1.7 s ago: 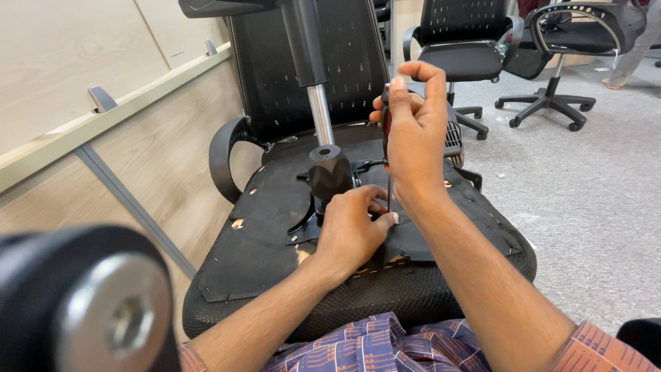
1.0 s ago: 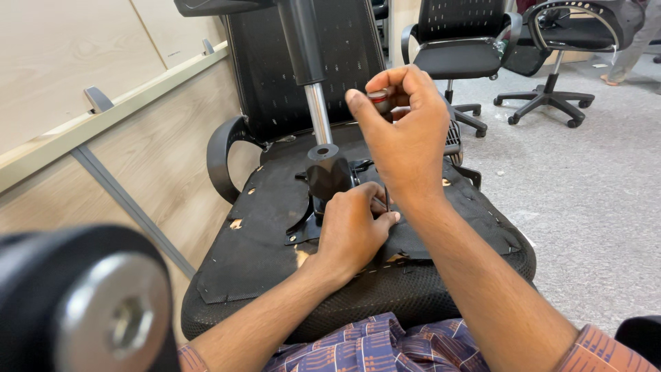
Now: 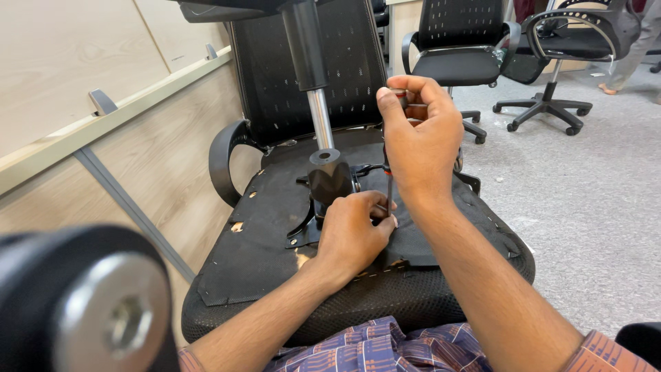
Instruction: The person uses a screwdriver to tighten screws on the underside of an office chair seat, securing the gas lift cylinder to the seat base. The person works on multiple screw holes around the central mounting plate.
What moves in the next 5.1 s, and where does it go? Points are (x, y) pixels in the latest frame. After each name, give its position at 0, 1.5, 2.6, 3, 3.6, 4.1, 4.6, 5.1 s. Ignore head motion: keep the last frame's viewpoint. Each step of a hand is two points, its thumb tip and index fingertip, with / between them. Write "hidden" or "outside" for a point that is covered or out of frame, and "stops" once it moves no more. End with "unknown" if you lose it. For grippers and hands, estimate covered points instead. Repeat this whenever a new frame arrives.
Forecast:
red and black screwdriver: (393, 132) (370, 138) (391, 136) (374, 139) (397, 134) (388, 134) stops
left hand: (393, 219)/(390, 206) (390, 223)/(385, 200) (398, 225)/(392, 205) (388, 222)/(386, 209) (395, 224)/(390, 202) (393, 222)/(391, 202) (395, 221)/(389, 203) (391, 223)/(389, 192)
right hand: (384, 95)/(389, 90) (358, 118)/(351, 98) (365, 115)/(382, 89) (346, 123)/(358, 94) (380, 121)/(392, 94) (364, 116)/(389, 93) (365, 122)/(380, 85) (370, 115)/(375, 87)

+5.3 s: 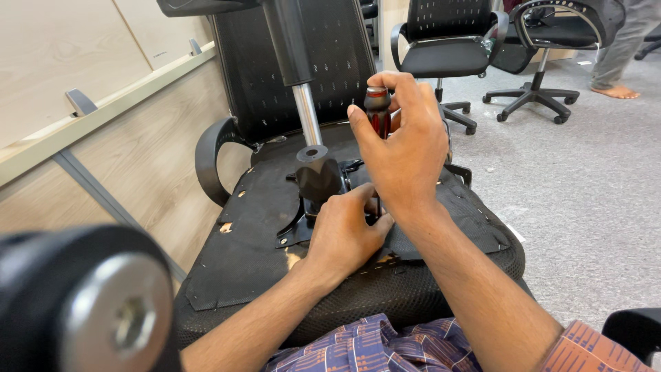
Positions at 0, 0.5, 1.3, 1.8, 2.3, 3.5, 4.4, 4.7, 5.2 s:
red and black screwdriver: (379, 125) (376, 127) (384, 124) (369, 127) (360, 130) (370, 128) stops
right hand: (357, 112)/(376, 87) (359, 104)/(363, 79) (362, 100)/(368, 76) (345, 111)/(350, 85) (335, 120)/(337, 87) (346, 119)/(361, 90) (351, 111)/(361, 85) (355, 114)/(363, 85) (344, 107)/(355, 83)

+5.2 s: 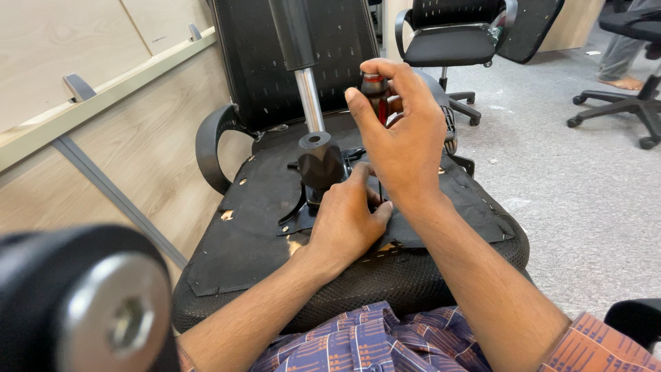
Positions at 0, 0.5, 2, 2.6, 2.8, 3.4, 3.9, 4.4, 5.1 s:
left hand: (386, 206)/(376, 176) (385, 206)/(379, 176) (388, 208)/(379, 193) (387, 207)/(380, 181) (388, 206)/(381, 193) (389, 205)/(383, 188) stops
right hand: (350, 91)/(362, 65) (359, 92)/(366, 59) (365, 94)/(362, 64) (352, 101)/(368, 76) (365, 86)/(370, 61) (353, 94)/(363, 70) (358, 102)/(371, 70) (358, 89)/(369, 68) (362, 91)/(371, 71)

